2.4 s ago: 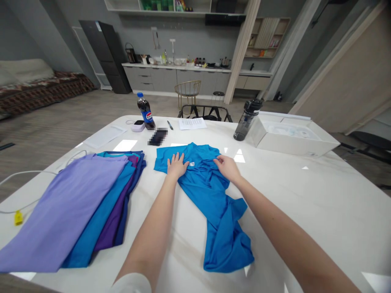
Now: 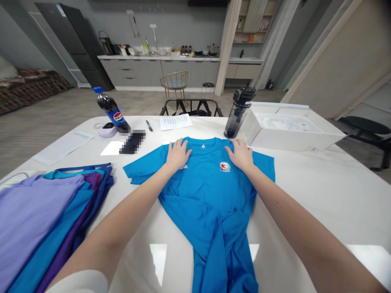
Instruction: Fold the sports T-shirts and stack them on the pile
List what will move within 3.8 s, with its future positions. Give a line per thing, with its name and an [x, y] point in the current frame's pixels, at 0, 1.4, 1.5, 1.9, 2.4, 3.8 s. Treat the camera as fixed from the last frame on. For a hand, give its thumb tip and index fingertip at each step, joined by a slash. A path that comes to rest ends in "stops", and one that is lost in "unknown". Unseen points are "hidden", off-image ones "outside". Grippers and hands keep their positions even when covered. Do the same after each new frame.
blue sports T-shirt with chest logos: [210, 199] [200, 267] [201, 265] [206, 289] [210, 279] outside
left hand: [190, 150]/[187, 142] outside outside outside outside outside
right hand: [227, 146]/[230, 140] outside outside outside outside outside

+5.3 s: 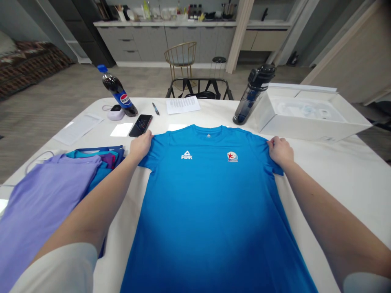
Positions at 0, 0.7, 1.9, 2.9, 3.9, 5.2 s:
blue sports T-shirt with chest logos: [211, 210] [210, 203] [219, 199] [207, 202] [196, 198] [196, 225]
left hand: [153, 137]/[151, 137] [175, 129]/[173, 128] [231, 129]/[230, 125] unknown
right hand: [268, 142]/[270, 144] [243, 130]/[243, 132] [282, 148]/[286, 147] [213, 119]/[211, 124] [223, 128]/[222, 124] [241, 227]/[247, 225]

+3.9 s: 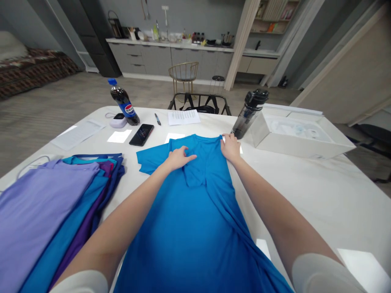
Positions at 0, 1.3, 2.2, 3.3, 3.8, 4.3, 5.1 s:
blue sports T-shirt with chest logos: [192, 212] [192, 242] [189, 285] [190, 233] [191, 201] [192, 202] [186, 202]
left hand: [193, 155]/[189, 150] [187, 174]/[187, 171] [219, 237]/[223, 233] [190, 166]/[189, 159] [191, 144]/[190, 144] [189, 151]/[186, 148] [146, 154]/[142, 155]
right hand: [221, 141]/[221, 137] [239, 245]/[245, 243] outside [223, 178]/[223, 176] [220, 138]/[220, 138] [222, 137]/[221, 137] [176, 141]/[175, 137]

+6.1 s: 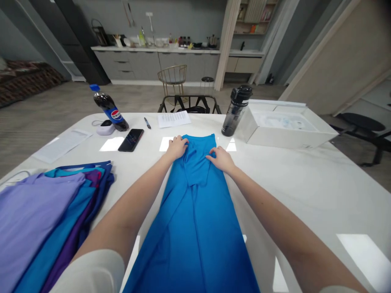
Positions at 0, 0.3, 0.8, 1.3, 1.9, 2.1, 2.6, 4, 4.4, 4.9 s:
blue sports T-shirt with chest logos: [194, 208] [194, 204] [197, 217] [200, 228] [199, 251] [199, 254] outside [209, 274] [207, 207] [202, 187]
left hand: [187, 145]/[187, 143] [181, 137]/[180, 137] [194, 167]/[194, 158] [194, 176]/[194, 165] [151, 290]/[148, 277] outside outside outside [177, 186]/[181, 185] [182, 169]/[182, 169]
right hand: [206, 155]/[210, 154] [213, 147]/[215, 151] [204, 167]/[204, 159] [200, 182]/[200, 169] [181, 241]/[177, 231] [169, 261]/[163, 250] [171, 280]/[166, 272] outside [241, 187]/[238, 191] [223, 177]/[224, 176]

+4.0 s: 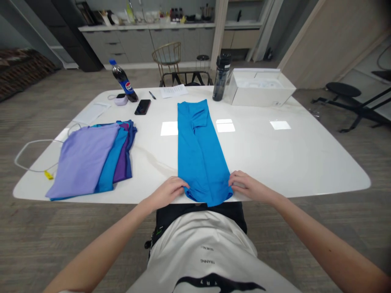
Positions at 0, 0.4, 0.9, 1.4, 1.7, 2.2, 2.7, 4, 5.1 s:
blue sports T-shirt with chest logos: [200, 151] [199, 113] [197, 116] [195, 108] [195, 111] [195, 111] [195, 107] [197, 142] [236, 132]
left hand: [185, 188]/[190, 189] [181, 113]/[184, 116] [183, 116]/[184, 118] unknown
right hand: [231, 186]/[230, 188] [218, 112]/[217, 119] [212, 120]/[213, 122] [208, 95]/[209, 99] [208, 98]/[209, 101] [197, 108]/[197, 106] [199, 123]/[199, 118] [222, 166]/[225, 170] [246, 137]/[248, 142]

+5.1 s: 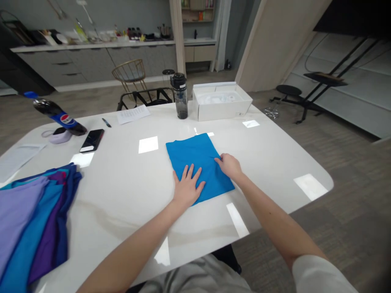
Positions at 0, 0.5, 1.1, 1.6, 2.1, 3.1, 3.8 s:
blue sports T-shirt with chest logos: [199, 165] [248, 146] [247, 148] [261, 149] stops
lavender sports T-shirt: [15, 216] [15, 216] [15, 216] [15, 216] [15, 216] outside [177, 166]
left hand: [204, 182]/[202, 168] [259, 157]/[253, 148] [221, 185]/[221, 172] [217, 179]/[220, 167] [138, 186]/[143, 177] outside [211, 201]/[212, 204]
right hand: [216, 158]/[220, 162] [266, 143]/[268, 145] [263, 143]/[271, 143] [278, 144]/[281, 145] [180, 180]/[181, 181] [101, 204]/[103, 204] [203, 155]/[202, 153]

